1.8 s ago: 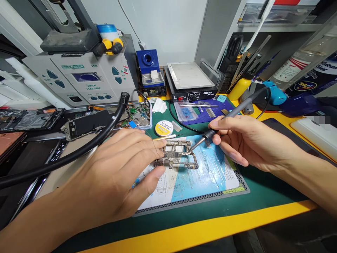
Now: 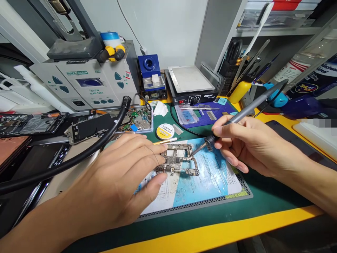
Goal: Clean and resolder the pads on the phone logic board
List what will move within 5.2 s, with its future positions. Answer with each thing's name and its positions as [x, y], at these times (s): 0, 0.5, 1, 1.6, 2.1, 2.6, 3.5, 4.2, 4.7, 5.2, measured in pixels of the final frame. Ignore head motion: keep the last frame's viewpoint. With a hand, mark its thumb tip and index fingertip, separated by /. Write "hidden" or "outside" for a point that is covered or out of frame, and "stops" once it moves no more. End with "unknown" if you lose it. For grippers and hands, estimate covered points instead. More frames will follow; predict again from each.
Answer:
right hand: [211, 131]/[220, 136] [213, 130]/[222, 135] [207, 116]/[226, 143] [211, 121]/[224, 134] [209, 130]/[224, 139] [210, 128]/[214, 135] [208, 133]/[217, 141] [208, 137]/[216, 142] stops

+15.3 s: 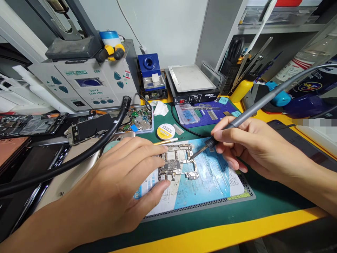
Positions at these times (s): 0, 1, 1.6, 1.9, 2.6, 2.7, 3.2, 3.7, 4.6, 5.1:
grey soldering iron: [234, 124] [234, 123] [235, 123] [235, 123] [243, 118] [241, 119] [234, 122] [229, 122] [230, 123] [237, 123]
right hand: [210, 133]/[222, 143] [211, 133]/[223, 143] [212, 133]/[224, 142] [209, 135]/[222, 142] [215, 126]/[221, 134] [216, 127]/[220, 131] [213, 133]/[219, 138] [211, 132]/[216, 139] [210, 133]/[214, 137] [214, 138]/[219, 137]

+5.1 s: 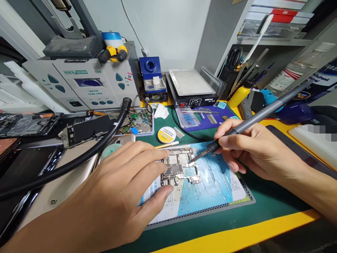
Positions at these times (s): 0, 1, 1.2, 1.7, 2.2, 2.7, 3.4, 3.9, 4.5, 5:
grey soldering iron: [240, 129] [242, 128] [242, 129] [237, 126] [235, 127] [240, 127] [243, 130] [248, 130] stops
right hand: [218, 143]/[222, 141] [219, 144]/[224, 142] [219, 144]/[225, 140] [211, 134]/[229, 146] [209, 127]/[224, 147] [218, 136]/[225, 141] [218, 146]/[223, 144] [219, 143]/[223, 142] stops

